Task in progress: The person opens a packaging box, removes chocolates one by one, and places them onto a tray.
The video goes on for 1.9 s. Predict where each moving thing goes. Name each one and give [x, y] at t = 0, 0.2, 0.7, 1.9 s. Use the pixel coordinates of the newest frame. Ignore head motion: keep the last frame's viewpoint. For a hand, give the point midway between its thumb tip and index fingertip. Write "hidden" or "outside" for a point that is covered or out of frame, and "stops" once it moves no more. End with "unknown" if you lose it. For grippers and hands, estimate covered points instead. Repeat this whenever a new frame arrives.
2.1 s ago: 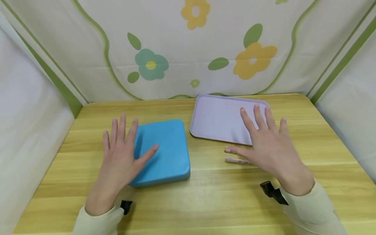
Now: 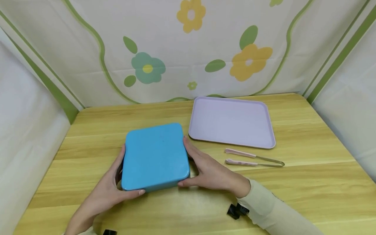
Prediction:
blue square box lid: [156, 156] [156, 156] [155, 154] [149, 137]
left hand: [131, 167] [131, 167] [130, 167] [123, 141]
right hand: [181, 160] [181, 160] [180, 160] [176, 134]

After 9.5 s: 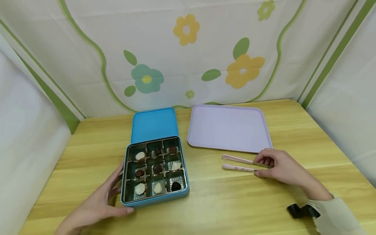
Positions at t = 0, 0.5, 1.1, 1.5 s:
pink-tipped metal tongs: [252, 166] [242, 156] [211, 142] [196, 138]
right hand: [256, 171] [246, 161] [215, 144] [197, 140]

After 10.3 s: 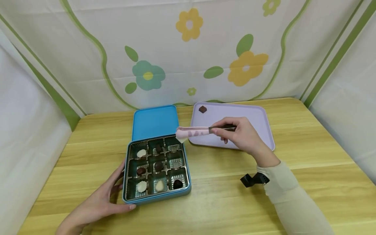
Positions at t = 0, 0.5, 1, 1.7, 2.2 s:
pink-tipped metal tongs: [209, 131] [218, 120] [221, 123] [223, 121] [222, 117]
white square chocolate: [182, 140] [194, 124] [200, 123] [201, 121] [202, 121]
right hand: [213, 131] [222, 121] [224, 124] [226, 121] [225, 117]

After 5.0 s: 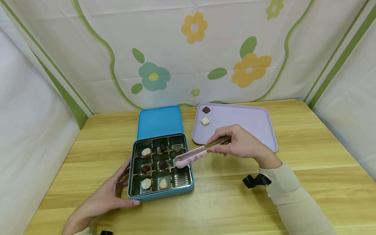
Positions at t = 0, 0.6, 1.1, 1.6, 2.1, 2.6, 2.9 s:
pink-tipped metal tongs: [205, 148] [218, 134] [223, 129] [226, 130] [229, 128] stops
dark round chocolate: [181, 168] [191, 147] [199, 138] [203, 139] [205, 136] stops
right hand: [209, 150] [222, 135] [226, 130] [229, 131] [232, 129] [233, 127] [231, 126]

